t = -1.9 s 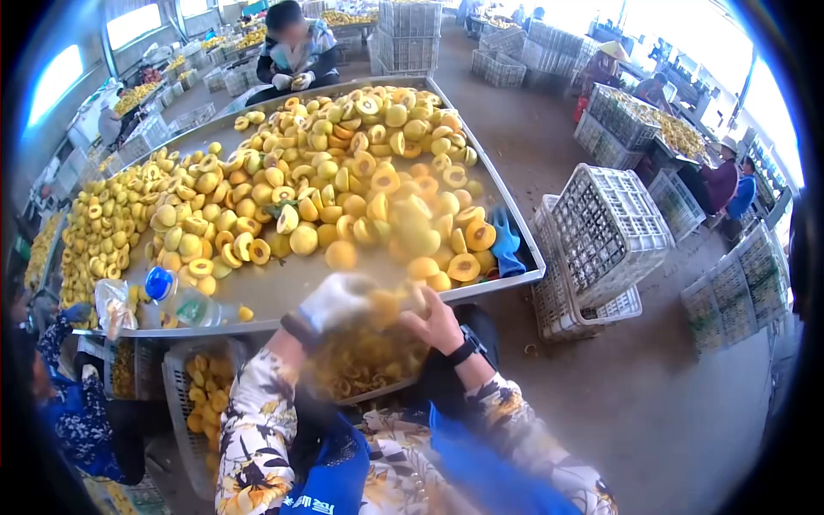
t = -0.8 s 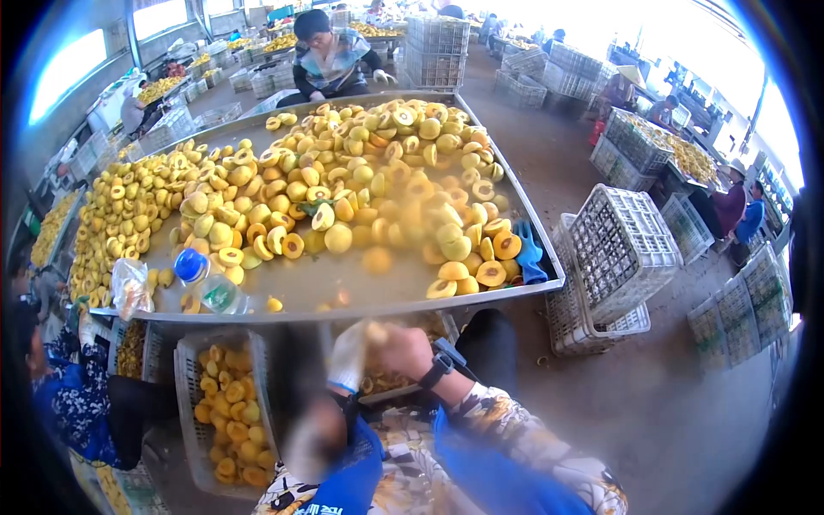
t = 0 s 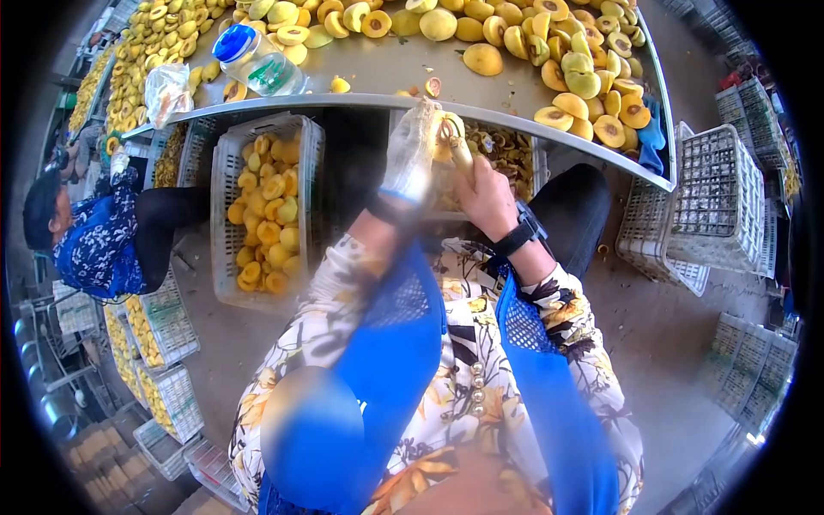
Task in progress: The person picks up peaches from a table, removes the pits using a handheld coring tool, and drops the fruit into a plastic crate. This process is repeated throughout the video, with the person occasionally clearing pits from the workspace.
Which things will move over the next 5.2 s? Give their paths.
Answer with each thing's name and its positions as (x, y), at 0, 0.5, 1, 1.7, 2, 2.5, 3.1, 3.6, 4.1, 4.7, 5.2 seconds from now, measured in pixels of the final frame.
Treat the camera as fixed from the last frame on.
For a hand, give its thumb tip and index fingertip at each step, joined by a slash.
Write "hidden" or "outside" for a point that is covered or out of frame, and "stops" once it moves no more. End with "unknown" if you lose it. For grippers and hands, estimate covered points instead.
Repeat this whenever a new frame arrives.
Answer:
wooden-handled coring tool: (460, 149) (455, 168) (443, 176) (453, 171) (469, 175) (516, 152) (475, 157) (461, 164) (449, 168) (468, 179) (482, 136)
yellow peach half: (483, 59) (483, 59) (483, 59) (483, 59) (483, 59) (465, 61) (457, 124) (454, 124) (385, 122) hidden hidden
yellow peach half: (438, 24) (438, 24) (438, 24) (438, 24) (438, 24) (438, 24) (438, 24) (438, 24) (438, 24) (443, 21) (443, 79)
left hand: (426, 106)/(447, 110) (442, 112)/(453, 112) (443, 114)/(445, 120) (272, 163)/(255, 167) (474, 54)/(470, 42) (464, 24)/(475, 49) (450, 78)/(477, 99) (454, 106)/(452, 102) (368, 96)/(397, 106) (455, 32)/(450, 12) (425, 35)/(452, 57)
right hand: (456, 176)/(471, 175) (450, 191)/(455, 188) (429, 198)/(430, 196) (441, 195)/(443, 194) (460, 191)/(464, 194) (501, 165)/(506, 161) (471, 177)/(482, 175) (450, 186)/(446, 182) (442, 197)/(436, 199) (466, 196)/(478, 192) (477, 155)/(487, 150)

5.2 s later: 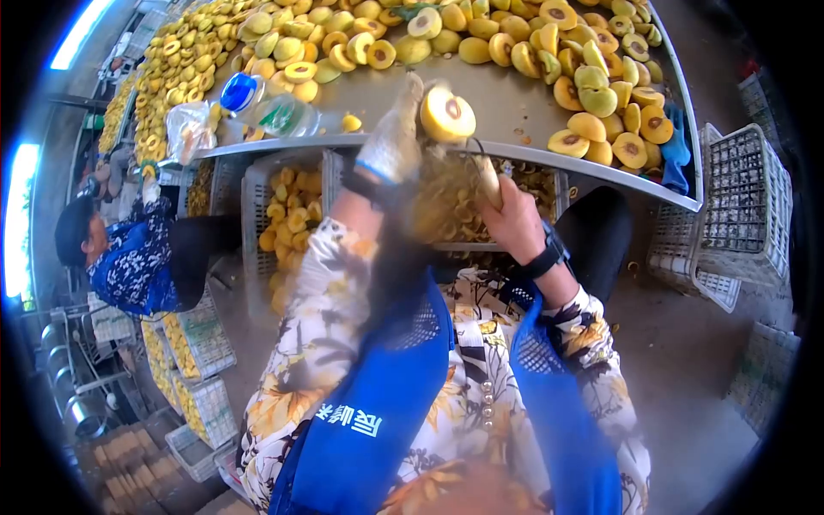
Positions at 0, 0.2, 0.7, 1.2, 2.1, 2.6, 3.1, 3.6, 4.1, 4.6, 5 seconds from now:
wooden-handled coring tool: (487, 176) (498, 163) (472, 195) (465, 210) (463, 208) (462, 211) (452, 218) (450, 224) (449, 221) (474, 215) (460, 217)
yellow peach half: (447, 115) (448, 170) (448, 179) (452, 190) (447, 173) (462, 183) (457, 186) (463, 190) (464, 183) (317, 221) hidden
left hand: (411, 80)/(447, 96) (412, 124)/(451, 139) (434, 151)/(446, 145) (445, 162)/(461, 161) (457, 170)/(450, 159) (455, 165)/(466, 161) (443, 155)/(458, 169) (451, 162)/(462, 168) (437, 154)/(448, 161) (289, 211)/(313, 208) (360, 69)/(349, 52)
right hand: (482, 198)/(493, 190) (479, 184)/(489, 173) (465, 221)/(483, 215) (461, 237)/(472, 227) (456, 229)/(464, 221) (453, 233)/(455, 231) (438, 251)/(442, 243) (439, 251)/(440, 246) (438, 255)/(436, 245) (463, 236)/(466, 234) (452, 236)/(458, 236)

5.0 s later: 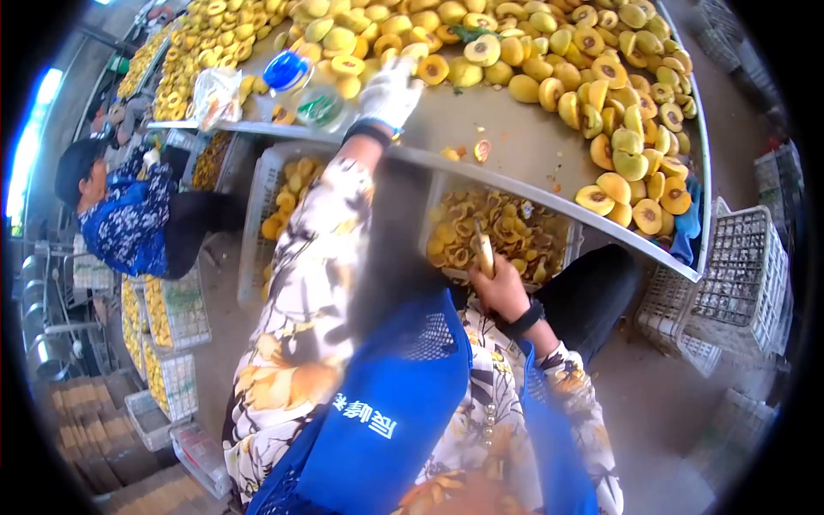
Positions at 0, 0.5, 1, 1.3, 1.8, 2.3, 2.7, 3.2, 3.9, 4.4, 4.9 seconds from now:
wooden-handled coring tool: (484, 251) (508, 226) (520, 214) (492, 234) (483, 241) (473, 247) (476, 246) (468, 250) (471, 246) (474, 220) (488, 222)
yellow peach half: (433, 70) (426, 94) (493, 206) (475, 205) (482, 220) (475, 220) (483, 215) (473, 223) (403, 199) (447, 231) (459, 250)
left hand: (416, 81)/(409, 60) (427, 96)/(408, 85) (471, 191)/(487, 190) (449, 185)/(474, 181) (469, 195)/(480, 193) (469, 187)/(485, 201) (477, 199)/(483, 197) (469, 192)/(481, 204) (374, 166)/(406, 179) (427, 191)/(455, 206) (452, 212)/(471, 231)
right hand: (473, 269)/(478, 269) (495, 240)/(506, 232) (497, 221)/(504, 215) (478, 255)/(496, 254) (476, 268)/(488, 261) (464, 265)/(477, 259) (461, 262)/(466, 260) (457, 267)/(462, 261) (455, 268)/(458, 264) (452, 239)/(469, 224) (474, 252)/(471, 239)

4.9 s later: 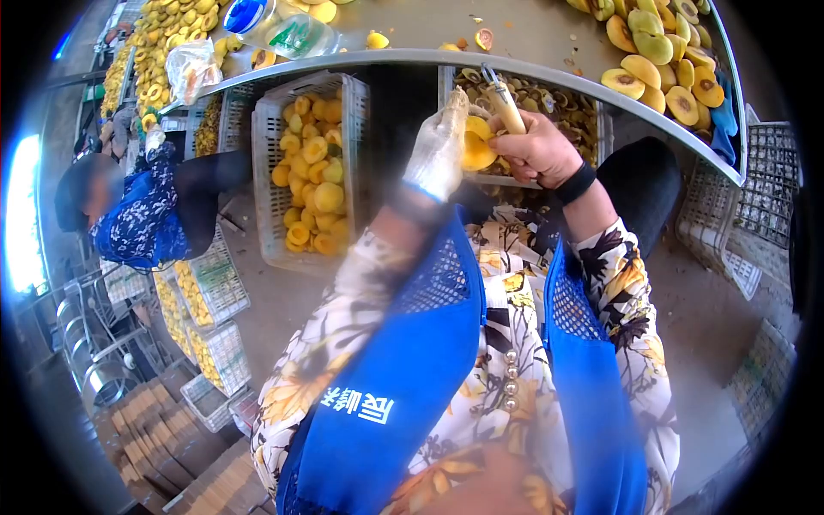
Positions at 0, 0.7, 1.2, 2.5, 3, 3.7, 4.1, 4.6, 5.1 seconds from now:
wooden-handled coring tool: (505, 106) (498, 118) (511, 105) (625, 148) (665, 107) (583, 112) (563, 114) (543, 127) (534, 133)
orange-yellow peach half: (619, 33) (619, 33) (619, 33) hidden (635, 81) (540, 73) (552, 85) (539, 97) (540, 98)
left hand: (459, 98)/(486, 119) (476, 107)/(491, 118) (447, 93)/(485, 118) (630, 26)/(608, 15) (629, 75)/(631, 57) (515, 36)/(542, 48) (559, 88)/(554, 58) (529, 55)/(546, 65) (537, 64)/(540, 73)
right hand: (493, 141)/(488, 129) (487, 140)/(510, 136) (498, 129)/(503, 132) (611, 163)/(617, 161) (645, 107)/(663, 100) (567, 132)/(586, 133) (548, 142)/(566, 142) (531, 152)/(540, 148) (522, 152)/(534, 143)

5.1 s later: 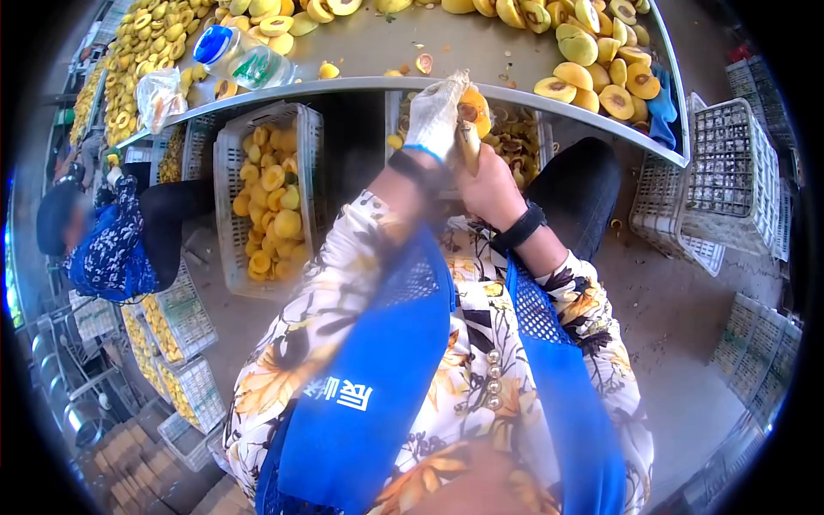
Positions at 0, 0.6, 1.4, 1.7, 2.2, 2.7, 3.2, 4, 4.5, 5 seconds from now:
wooden-handled coring tool: (469, 144) (464, 142) (572, 160) (587, 153) (522, 111) (493, 139) (478, 149) (451, 150) (501, 142) (598, 114)
yellow peach half: (555, 90) (555, 90) (571, 99) (563, 90) (487, 132) (475, 115) (470, 119) (399, 112) hidden hidden
greenish-yellow peach half: (577, 46) (577, 46) (577, 46) (577, 46) (577, 46) (577, 46) (577, 46) (577, 46) (577, 46) (566, 67)
left hand: (467, 82)/(471, 90) (444, 73)/(467, 88) (585, 103)/(564, 73) (577, 90)/(564, 79) (482, 102)/(499, 111) (454, 91)/(469, 93) (466, 93)/(473, 96) (377, 84)/(403, 99) (494, 38)/(478, 18) (561, 85)/(570, 58)
right hand: (458, 162)/(470, 153) (454, 172)/(451, 170) (547, 169)/(547, 167) (565, 153)/(565, 152) (511, 126)/(503, 123) (484, 158)/(500, 158) (469, 165)/(477, 160) (445, 185)/(442, 183) (491, 160)/(495, 162) (589, 118)/(571, 115)

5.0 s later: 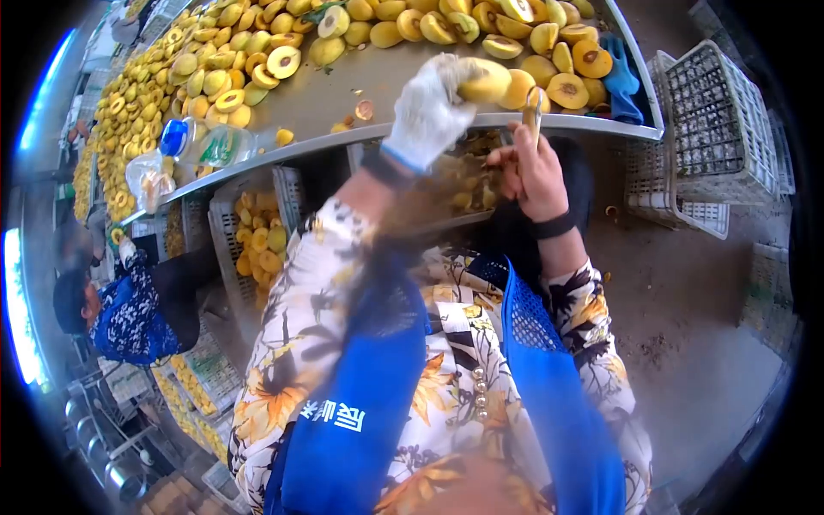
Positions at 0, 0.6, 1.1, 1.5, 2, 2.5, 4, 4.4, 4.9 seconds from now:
wooden-handled coring tool: (532, 118) (446, 150) (416, 170) (412, 187) (406, 201) (400, 200) (407, 172) (394, 166) (419, 172)
greenish-yellow peach half: (482, 81) (411, 145) (382, 159) (397, 170) (392, 180) (397, 173) (366, 185) (357, 204) hidden
left hand: (480, 102)/(483, 70) (384, 141)/(393, 126) (348, 145)/(379, 129) (377, 145)/(393, 140) (385, 146)/(404, 151) (377, 141)/(396, 150) (334, 173)/(359, 172) (337, 195)/(338, 185) (303, 148)/(284, 138)
right hand: (520, 127)/(505, 128) (419, 158)/(420, 161) (408, 193)/(427, 186) (410, 213)/(422, 202) (402, 222)/(410, 214) (391, 232)/(394, 224) (398, 194)/(419, 185) (385, 190)/(403, 184) (411, 188)/(428, 183)

